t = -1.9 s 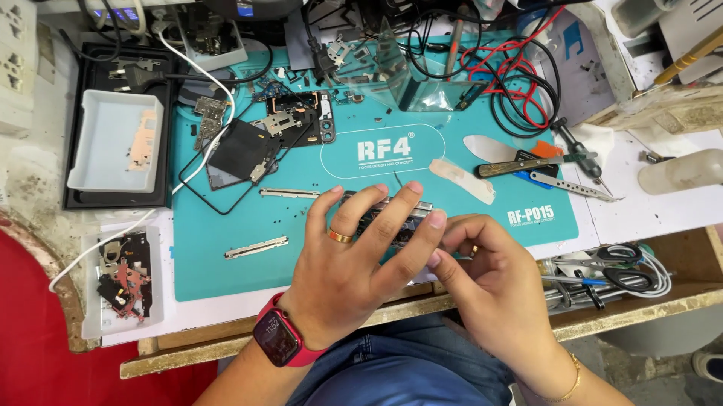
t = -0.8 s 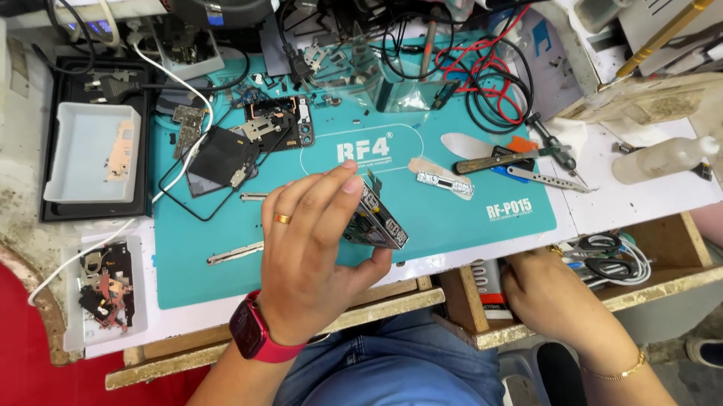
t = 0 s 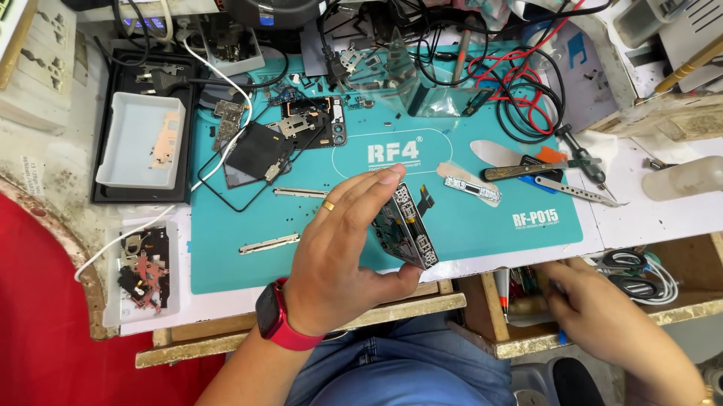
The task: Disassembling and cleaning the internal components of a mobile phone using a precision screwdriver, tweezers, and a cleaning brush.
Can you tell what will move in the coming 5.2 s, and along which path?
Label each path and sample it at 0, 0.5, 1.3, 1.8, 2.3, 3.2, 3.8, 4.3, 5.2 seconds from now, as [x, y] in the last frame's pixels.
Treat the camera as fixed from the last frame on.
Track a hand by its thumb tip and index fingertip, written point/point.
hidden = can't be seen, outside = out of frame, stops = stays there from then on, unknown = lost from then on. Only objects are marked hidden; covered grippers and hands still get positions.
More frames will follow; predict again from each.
foldable phone chassis: [404, 226] [376, 205] [401, 281] [397, 296] [392, 314] [411, 302] [416, 297] [381, 293] [413, 221]
silver hinge cover: [471, 189] [471, 189] [471, 189] [471, 189] [471, 189] [471, 189] [471, 189] [471, 189] [475, 204]
blue and white toothbrush: hidden [622, 311] [525, 278] [513, 291] [521, 290] [486, 346] [504, 334] [644, 279] [555, 283]
left hand: [424, 253]/[393, 184] [391, 249]/[369, 150] [425, 288]/[427, 246] [419, 298]/[429, 252] [426, 312]/[432, 266] [437, 311]/[447, 259] [447, 305]/[449, 251] [422, 299]/[415, 235] [463, 273]/[427, 171]
right hand: [555, 297]/[547, 298] [666, 348]/[628, 310] [578, 294]/[541, 262] [566, 299]/[524, 269] [560, 296]/[524, 277] [549, 332]/[521, 312] [572, 317]/[537, 297] [657, 286]/[637, 261] [476, 196]/[458, 171]

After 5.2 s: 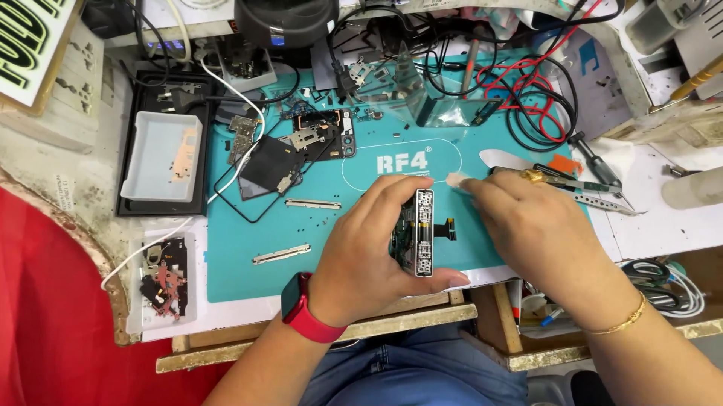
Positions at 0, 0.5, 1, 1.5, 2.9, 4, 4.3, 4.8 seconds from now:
foldable phone chassis: [417, 233] [426, 240] [429, 240] [429, 243] [464, 309] [465, 353] [467, 347] [471, 351]
silver hinge cover: [481, 217] [481, 225] [447, 246] [439, 245] [469, 307] hidden hidden hidden
left hand: [466, 286]/[431, 184] [470, 299]/[436, 191] [469, 301]/[439, 192] [470, 295]/[424, 197] [520, 364]/[485, 280] [464, 389]/[480, 298] [467, 369]/[478, 284] [442, 369]/[475, 305]
right hand: [483, 206]/[465, 181] [489, 228]/[478, 183] [462, 249]/[451, 205] [448, 238]/[435, 198] [464, 358]/[491, 315] [465, 384]/[481, 315] [459, 369]/[477, 297] [542, 401]/[482, 322]

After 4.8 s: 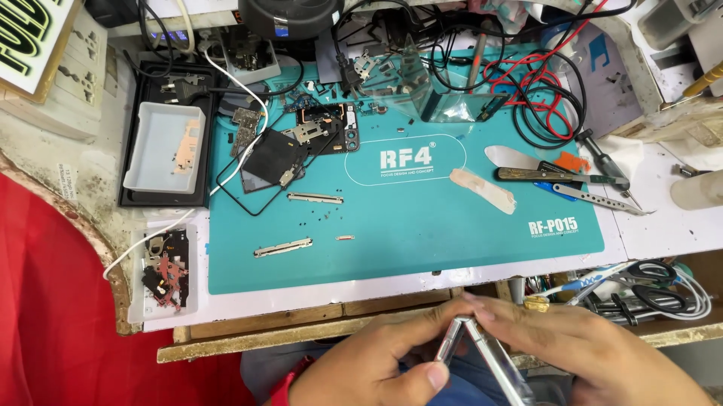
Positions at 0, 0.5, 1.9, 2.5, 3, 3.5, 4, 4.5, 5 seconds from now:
foldable phone chassis: [472, 347] [470, 352] [415, 225] stops
black precision screwdriver: [603, 161] [603, 161] [603, 161] [604, 165] [611, 153] [658, 159] [436, 182] [340, 193] [346, 219]
left hand: [444, 365]/[478, 301] [389, 284]/[448, 358] [404, 304]/[379, 254] [403, 313]/[383, 256] [390, 313]/[373, 263] [334, 277]/[326, 249] [278, 237]/[276, 219] [284, 236]/[289, 227] [342, 250]/[332, 235]
right hand: [544, 399]/[485, 319] [562, 354]/[519, 342] [456, 376]/[432, 306] [623, 198]/[619, 166] [640, 178]/[635, 149] [667, 185]/[651, 198] [440, 208]/[462, 168] [375, 201]/[385, 179] [398, 228]/[407, 193]

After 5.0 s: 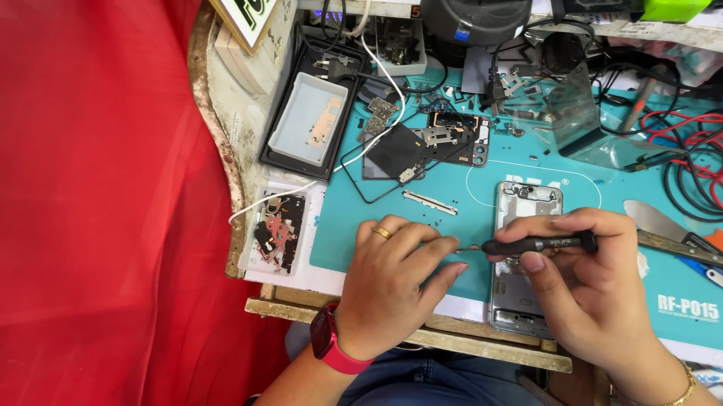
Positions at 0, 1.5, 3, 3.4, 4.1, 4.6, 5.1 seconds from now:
black precision screwdriver: [537, 244] [538, 245] [567, 231] [557, 235] [582, 251] [601, 236] [481, 266]
left hand: [465, 264]/[457, 247] [458, 254]/[452, 254] [456, 250]/[453, 249] [457, 250]/[452, 249] [508, 271]/[505, 271] [565, 275]/[565, 273] [471, 301]/[477, 301]
right hand: [535, 261]/[562, 229] [532, 265]/[562, 237] [558, 251]/[579, 204] [533, 252]/[562, 218] [530, 247]/[547, 238] [628, 279]/[644, 174] outside/[667, 378]

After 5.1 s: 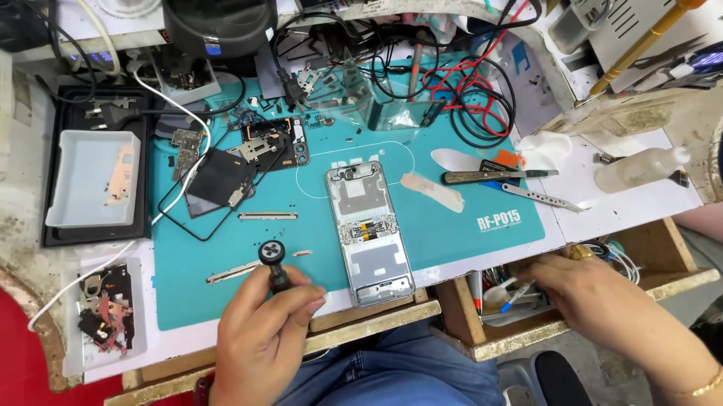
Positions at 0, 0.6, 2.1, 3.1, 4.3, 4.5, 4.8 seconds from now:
blue and white toothbrush: [537, 282] [480, 239] [427, 219] [472, 199] [472, 196] [482, 192] [432, 204]
black precision screwdriver: [276, 268] [349, 298] [360, 302] [365, 301] stops
left hand: [313, 296]/[319, 293] [348, 320]/[356, 327] [353, 318]/[356, 327] stops
right hand: [555, 289]/[519, 279] [493, 257]/[434, 219] [436, 245]/[382, 225] [497, 235]/[442, 197] [495, 212]/[444, 192] [503, 221]/[443, 196] [437, 229]/[386, 214]

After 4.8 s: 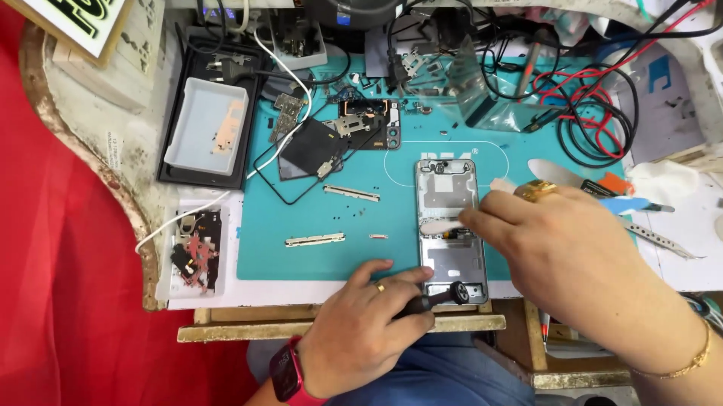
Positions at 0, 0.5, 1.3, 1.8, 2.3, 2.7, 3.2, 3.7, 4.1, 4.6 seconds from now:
blue and white toothbrush: [537, 214] [538, 202] [587, 204] [636, 209] [633, 224] stops
black precision screwdriver: [435, 300] [433, 300] [432, 299] [416, 295] [400, 178] [455, 194] [531, 197] [524, 198] [522, 196] [495, 212]
left hand: [424, 313]/[423, 321] [420, 312]/[422, 321] [420, 313]/[420, 323] [425, 318]/[423, 320] [426, 228]/[415, 231] [450, 214]/[439, 228] [442, 211]/[428, 216] [446, 211]/[423, 213] [442, 205]/[424, 210] [370, 187]/[402, 168]
right hand: [520, 241]/[466, 215] [526, 222]/[466, 203] [573, 228]/[510, 193] [627, 218]/[592, 192] [589, 202]/[593, 170] [462, 192]/[458, 174] [567, 192]/[563, 185] [560, 193]/[559, 185] [554, 189]/[556, 184] [506, 211]/[514, 192]

